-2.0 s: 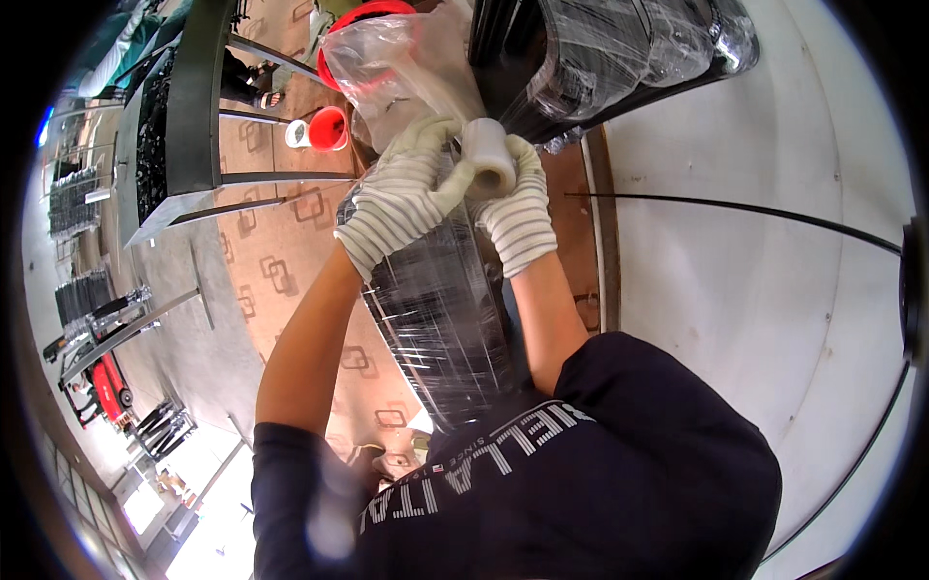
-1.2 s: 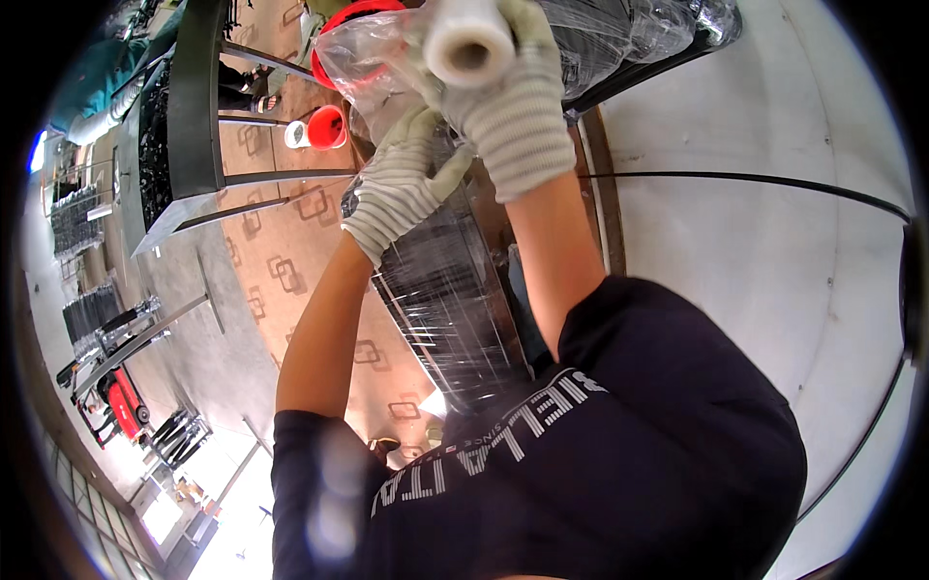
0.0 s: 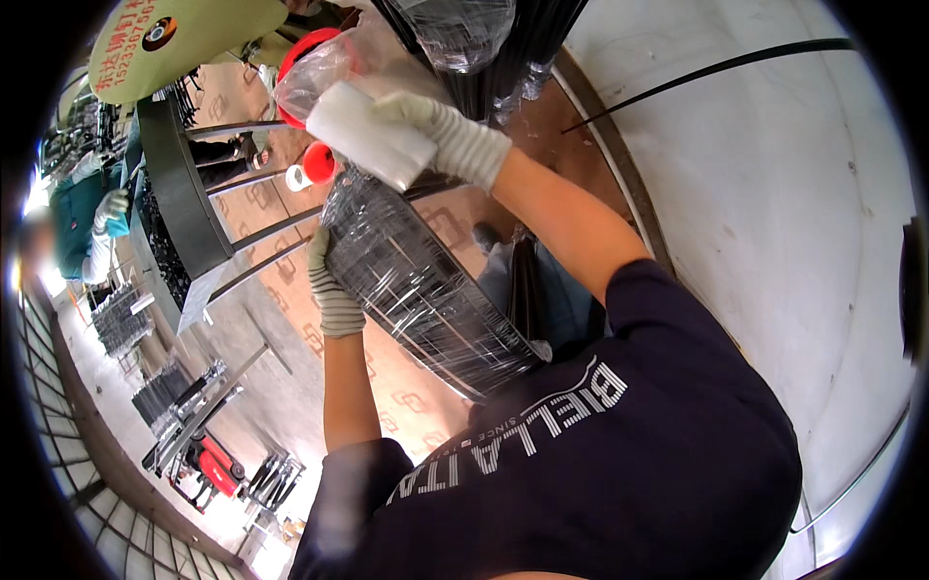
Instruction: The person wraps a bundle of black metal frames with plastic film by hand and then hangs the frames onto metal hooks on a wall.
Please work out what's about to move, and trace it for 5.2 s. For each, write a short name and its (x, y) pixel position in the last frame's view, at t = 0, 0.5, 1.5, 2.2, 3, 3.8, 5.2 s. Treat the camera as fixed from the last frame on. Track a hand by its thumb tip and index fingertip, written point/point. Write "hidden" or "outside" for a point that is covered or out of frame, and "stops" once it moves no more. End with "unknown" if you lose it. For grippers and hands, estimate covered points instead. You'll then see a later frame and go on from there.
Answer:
roll of clear plastic film: (372, 135) (532, 370) (366, 141) (526, 375) (489, 384) (537, 335) (518, 97)
film-wrapped bundle of black frames: (421, 290) (426, 269) (404, 292) (414, 281) (424, 271) (441, 247) (434, 139)
left hand: (318, 232)/(340, 215) (342, 265)/(361, 237) (366, 340)/(373, 304) (366, 327)/(375, 297) (367, 286)/(374, 255) (380, 284)/(382, 255) (362, 167)/(363, 148)
right hand: (379, 104)/(354, 120) (548, 377)/(507, 336) (381, 112)/(344, 140) (537, 365)/(489, 347) (488, 396)/(474, 346) (542, 340)/(514, 298) (522, 83)/(516, 85)

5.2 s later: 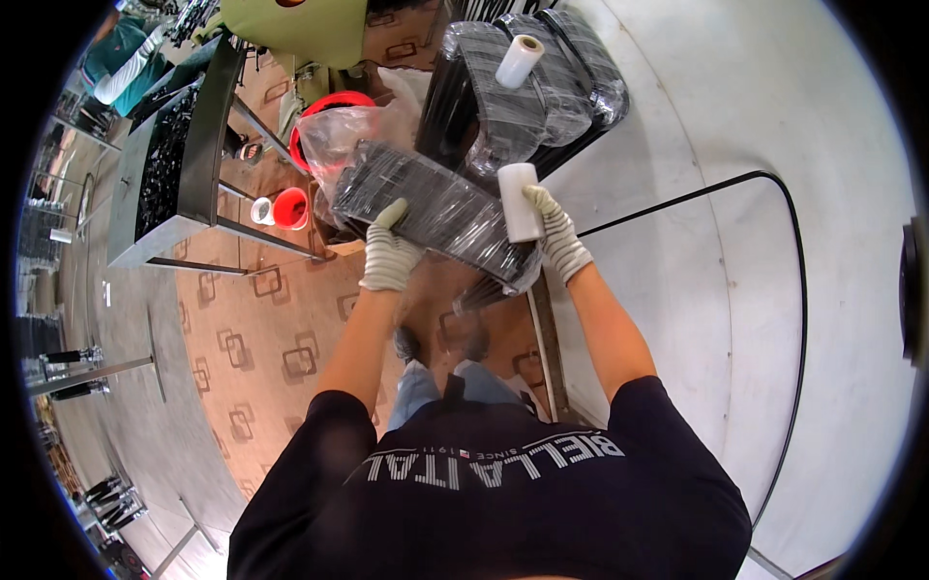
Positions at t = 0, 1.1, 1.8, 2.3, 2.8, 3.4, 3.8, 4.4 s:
roll of clear plastic film: (521, 202) (606, 204) (420, 344) (434, 465) (363, 542) (241, 536) (304, 494) (227, 567)
film-wrapped bundle of black frames: (438, 215) (464, 181) stops
left hand: (405, 201)/(407, 190) (406, 315)/(415, 304) (382, 348)/(416, 312) (433, 472)/(453, 466) (403, 535)/(405, 534) (235, 548)/(257, 548) (303, 508)/(318, 491) (234, 564)/(244, 573)
right hand: (533, 192)/(519, 196) (640, 195)/(584, 186) (437, 355)/(446, 320) (399, 462)/(459, 471) (334, 564)/(365, 567) (242, 549)/(264, 535) (318, 519)/(327, 492) (215, 573)/(241, 566)

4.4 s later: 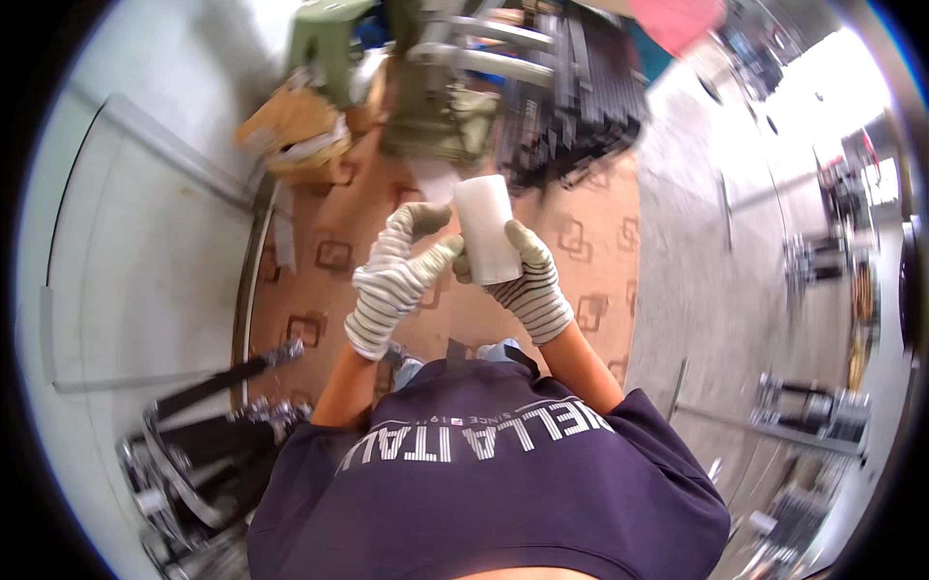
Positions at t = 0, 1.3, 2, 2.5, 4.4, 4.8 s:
roll of clear plastic film: (488, 229) (793, 225) (751, 103) (708, 40) outside outside
left hand: (446, 238)/(442, 216) (791, 217)/(795, 215) (747, 89)/(747, 90) (702, 41)/(698, 37) outside outside
right hand: (521, 222)/(466, 223) (799, 222)/(787, 214) (754, 101)/(745, 93) (718, 42)/(712, 34) outside outside

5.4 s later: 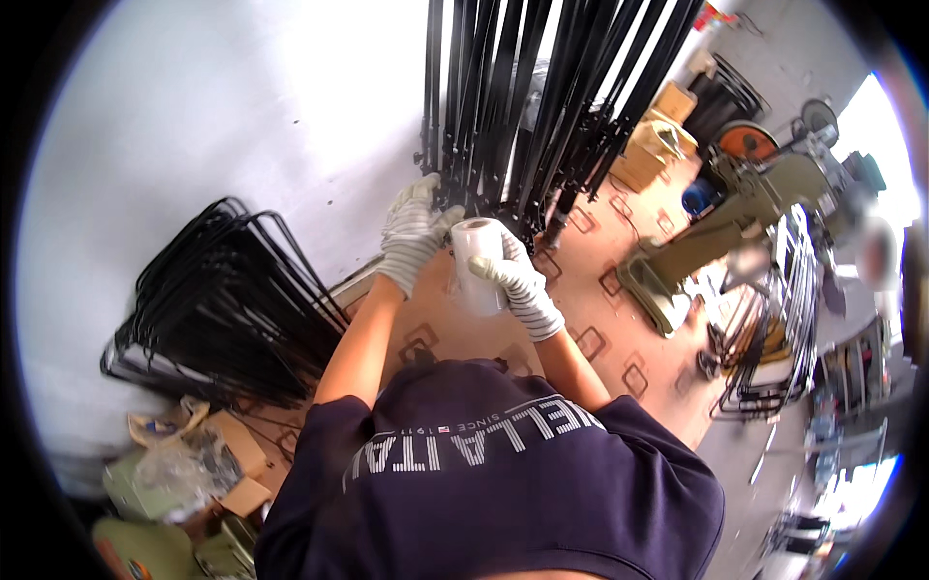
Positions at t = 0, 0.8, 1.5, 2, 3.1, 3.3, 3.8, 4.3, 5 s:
roll of clear plastic film: (479, 265) (482, 246) (469, 226) (490, 267) (476, 259) (505, 270) (489, 259) (490, 263) (490, 269)
bunch of bare black metal frames: (515, 94) (506, 107) (495, 94) (500, 105) (504, 108) (503, 104) (502, 114) (500, 99) (515, 96)
left hand: (456, 207)/(435, 181) (471, 192)/(455, 190) (453, 172)/(461, 160) (467, 232)/(476, 227) (464, 192)/(460, 169) (489, 219)/(494, 197) (500, 210)/(521, 199) (491, 191)/(503, 191) (504, 217)/(503, 202)
right hand: (475, 260)/(471, 228) (477, 240)/(487, 212) (472, 226)/(478, 184) (494, 269)/(497, 237) (464, 255)/(488, 227) (496, 261)/(515, 236) (485, 265)/(511, 220) (502, 263)/(514, 206) (494, 281)/(508, 248)

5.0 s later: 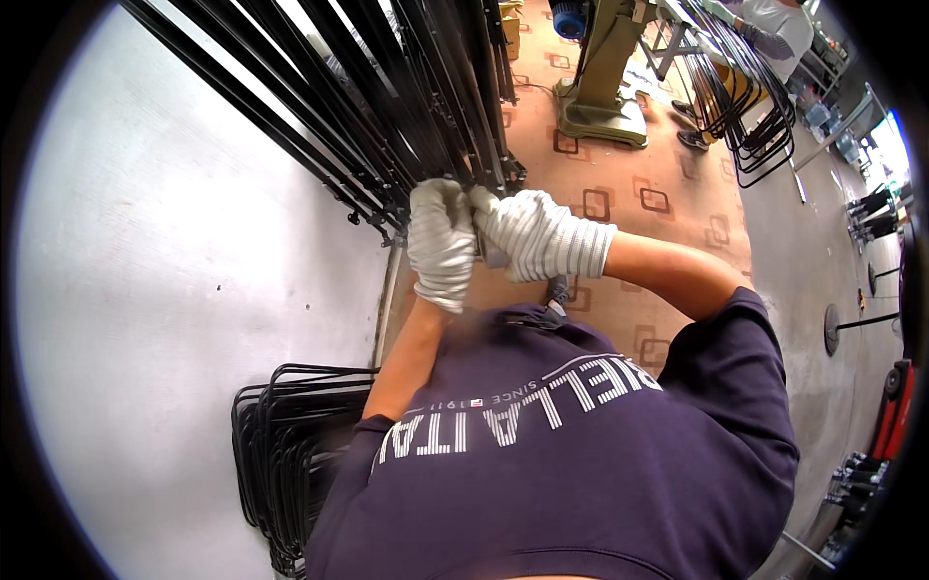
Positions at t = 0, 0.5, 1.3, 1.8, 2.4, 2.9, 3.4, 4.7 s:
roll of clear plastic film: (493, 249) (552, 223) (540, 225) (556, 237) (543, 243) (506, 256) (498, 255) (542, 268)
bunch of bare black metal frames: (370, 94) (387, 100) (381, 98) (371, 104) (365, 94) (362, 109) (379, 114) (398, 118)
left hand: (459, 196)/(446, 186) (500, 200)/(486, 187) (493, 187)/(487, 186) (462, 202)/(457, 199) (477, 205)/(470, 193) (455, 233)/(439, 216) (460, 225)/(458, 211) (457, 225)/(463, 190)
right hand: (507, 256)/(490, 218) (568, 248)/(521, 202) (550, 223)/(501, 180) (567, 237)/(521, 194) (554, 266)/(539, 227) (515, 289)/(492, 228) (502, 280)/(491, 227) (551, 292)/(522, 238)

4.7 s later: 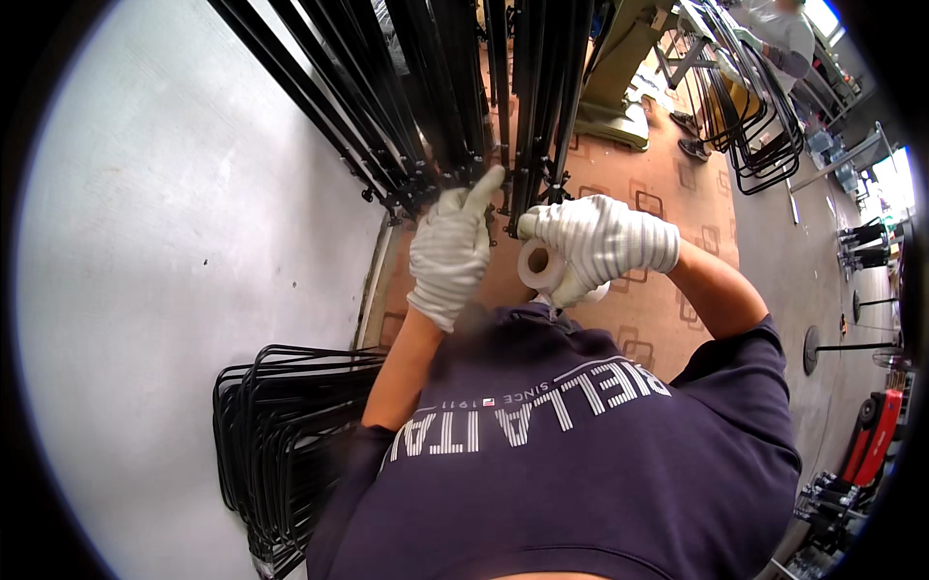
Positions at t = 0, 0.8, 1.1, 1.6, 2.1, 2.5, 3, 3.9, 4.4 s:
roll of clear plastic film: (556, 271) hidden hidden (587, 279) (564, 272) (549, 289) (535, 263) (559, 270) (570, 274)
bunch of bare black metal frames: (421, 99) (395, 96) (392, 95) (407, 81) (399, 73) (366, 81) (370, 79) (379, 59) (392, 56)
left hand: (469, 217)/(480, 181) (459, 190)/(429, 195) (449, 195)/(425, 195) (525, 210)/(495, 183) (522, 189)/(499, 169) (489, 198)/(473, 181) (490, 197)/(474, 184) (516, 216)/(507, 195) (522, 211)/(515, 194)
right hand: (563, 296)/(537, 238) (503, 233)/(498, 194) (525, 250)/(527, 233) (566, 283)/(556, 205) (544, 273)/(536, 200) (525, 294)/(499, 224) (523, 266)/(507, 204) (545, 261)/(521, 214) (555, 273)/(537, 226)

